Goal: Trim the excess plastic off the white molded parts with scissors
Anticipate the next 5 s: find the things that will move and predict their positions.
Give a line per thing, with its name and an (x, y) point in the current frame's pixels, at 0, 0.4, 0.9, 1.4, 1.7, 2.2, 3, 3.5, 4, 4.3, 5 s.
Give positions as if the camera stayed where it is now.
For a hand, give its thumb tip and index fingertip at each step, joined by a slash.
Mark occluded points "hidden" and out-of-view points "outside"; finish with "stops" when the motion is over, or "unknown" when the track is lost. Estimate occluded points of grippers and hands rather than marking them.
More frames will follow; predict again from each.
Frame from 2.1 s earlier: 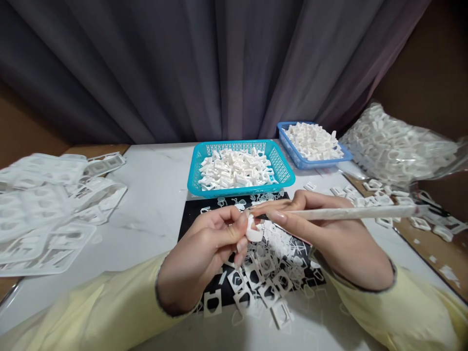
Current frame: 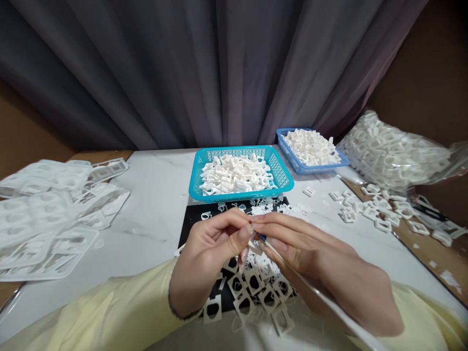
small white molded plastic part: (254, 243) (259, 240) (254, 242) (255, 242) (255, 241) (254, 236) (253, 233) (252, 234) (254, 240) (255, 243) (267, 259)
craft knife with long white-wrapped handle: (318, 294) (308, 294) (358, 272) (358, 281) (322, 289) (356, 273) (313, 297) (342, 287) (381, 270) (389, 274) (308, 265)
left hand: (256, 228)/(257, 242) (259, 234)/(263, 245) (255, 228)/(257, 243) (256, 228)/(259, 242) (255, 227)/(259, 241) (249, 230)/(258, 241) (252, 237)/(262, 242) (251, 242)/(258, 244) (248, 245)/(260, 250) (244, 247)/(259, 252) (264, 269)/(279, 276)
right hand: (274, 256)/(249, 239) (270, 242)/(254, 234) (277, 250)/(290, 266) (278, 253)/(293, 272) (273, 249)/(266, 258) (279, 247)/(286, 257) (274, 267)/(257, 248) (281, 259)/(273, 254) (285, 260)/(285, 260) (290, 264)/(288, 260) (296, 237)/(288, 233)

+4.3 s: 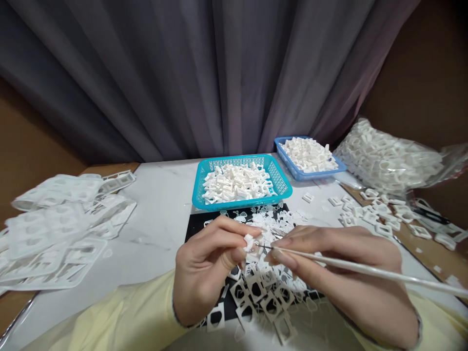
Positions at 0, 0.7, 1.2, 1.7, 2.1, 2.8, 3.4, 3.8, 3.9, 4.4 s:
small white molded plastic part: (252, 246) (261, 259) (268, 262) (267, 259) (267, 258) (269, 263) (271, 265) (271, 265) (271, 265) (271, 269)
craft knife with long white-wrapped handle: (358, 267) (308, 271) (382, 300) (356, 307) (351, 305) (365, 307) (360, 306) (356, 306) (355, 306) (363, 307)
small dark metal snip scissors: hidden (290, 239) (318, 231) (293, 269) stops
left hand: (242, 250)/(254, 254) (259, 269)/(270, 273) (268, 272)/(278, 275) (268, 269)/(275, 272) (269, 272)/(276, 275) (266, 270)/(281, 271) (266, 269)/(282, 273) (264, 266)/(280, 273) (263, 266)/(280, 273) (264, 266)/(278, 277)
right hand: (280, 263)/(277, 258) (296, 243)/(288, 239) (328, 238)/(314, 226) (311, 283)/(300, 257) (306, 283)/(295, 260) (318, 281)/(304, 256) (317, 279)/(301, 259) (315, 282)/(300, 257) (313, 282)/(298, 257) (317, 285)/(303, 260)

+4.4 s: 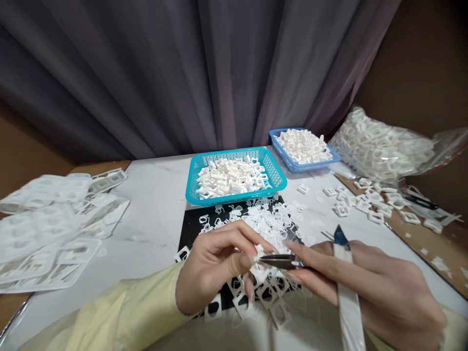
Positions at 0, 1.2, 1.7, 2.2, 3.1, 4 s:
craft knife with long white-wrapped handle: (349, 292) (345, 294) (339, 295) (349, 297) (347, 298) (343, 298)

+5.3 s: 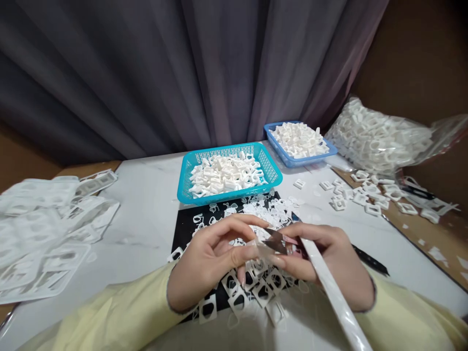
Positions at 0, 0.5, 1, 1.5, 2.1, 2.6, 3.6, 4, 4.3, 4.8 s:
small white molded plastic part: (257, 250) (262, 240) (252, 255) (245, 248) (230, 243) (229, 241) (230, 247) (228, 255) (226, 258) (227, 260)
craft knife with long white-wrapped handle: (333, 292) (334, 288) (323, 286) (292, 245) (300, 269) (294, 280) (296, 280) (304, 280) stops
small dark metal snip scissors: (284, 245) (290, 238) (282, 238) (273, 217) (274, 223) (259, 239) (256, 243) (257, 248) stops
left hand: (258, 248)/(259, 247) (254, 245)/(260, 244) (261, 238)/(256, 258) (251, 235)/(241, 262) (236, 220)/(240, 247) (233, 220)/(238, 247) (238, 227)/(237, 258) (242, 230)/(234, 266) (243, 236)/(234, 273) (245, 240)/(243, 270)
right hand: (272, 264)/(277, 252) (269, 259)/(270, 247) (266, 255)/(267, 239) (266, 226)/(271, 222) (272, 237)/(274, 220) (278, 254)/(267, 229) (267, 257)/(265, 237) (268, 261)/(263, 243) stops

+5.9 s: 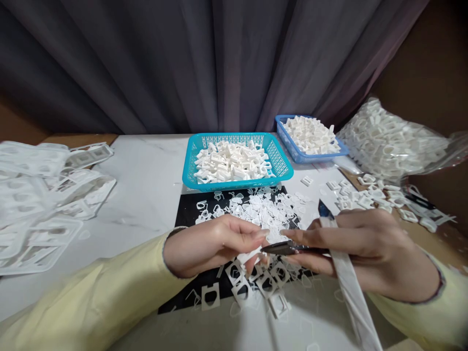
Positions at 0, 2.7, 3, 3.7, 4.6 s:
small white molded plastic part: (252, 253) (250, 239) (249, 239) (245, 239) (250, 234)
craft knife with long white-wrapped handle: (348, 278) hidden (334, 289) (309, 255) (362, 241)
small dark metal snip scissors: (287, 248) hidden (283, 242) (287, 223) hidden
left hand: (277, 239)/(268, 267) (266, 218)/(254, 253) (263, 225)/(256, 249) (258, 214)/(253, 251) (259, 210)/(260, 251)

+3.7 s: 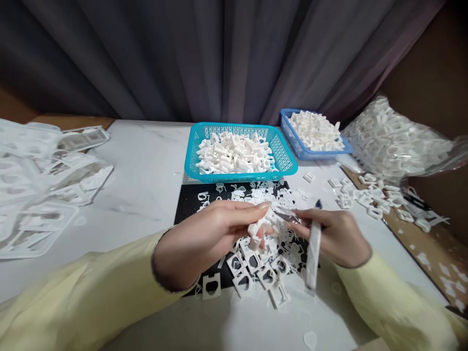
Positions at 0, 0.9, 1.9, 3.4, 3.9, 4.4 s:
small white molded plastic part: (257, 230) (264, 225) (266, 232) (261, 228) (259, 214) (270, 228)
craft knife with long white-wrapped handle: (314, 249) (392, 235) (357, 276) (355, 203) (423, 208) (342, 256)
left hand: (270, 205)/(266, 242) (274, 200)/(273, 242) (274, 199)/(268, 236) (275, 201)/(269, 239) (275, 190)/(279, 230) (280, 190)/(279, 236)
right hand: (291, 226)/(293, 218) (311, 235)/(318, 228) (308, 244)/(298, 255) (285, 233)/(288, 239) (329, 187)/(306, 178) (285, 241)/(278, 220)

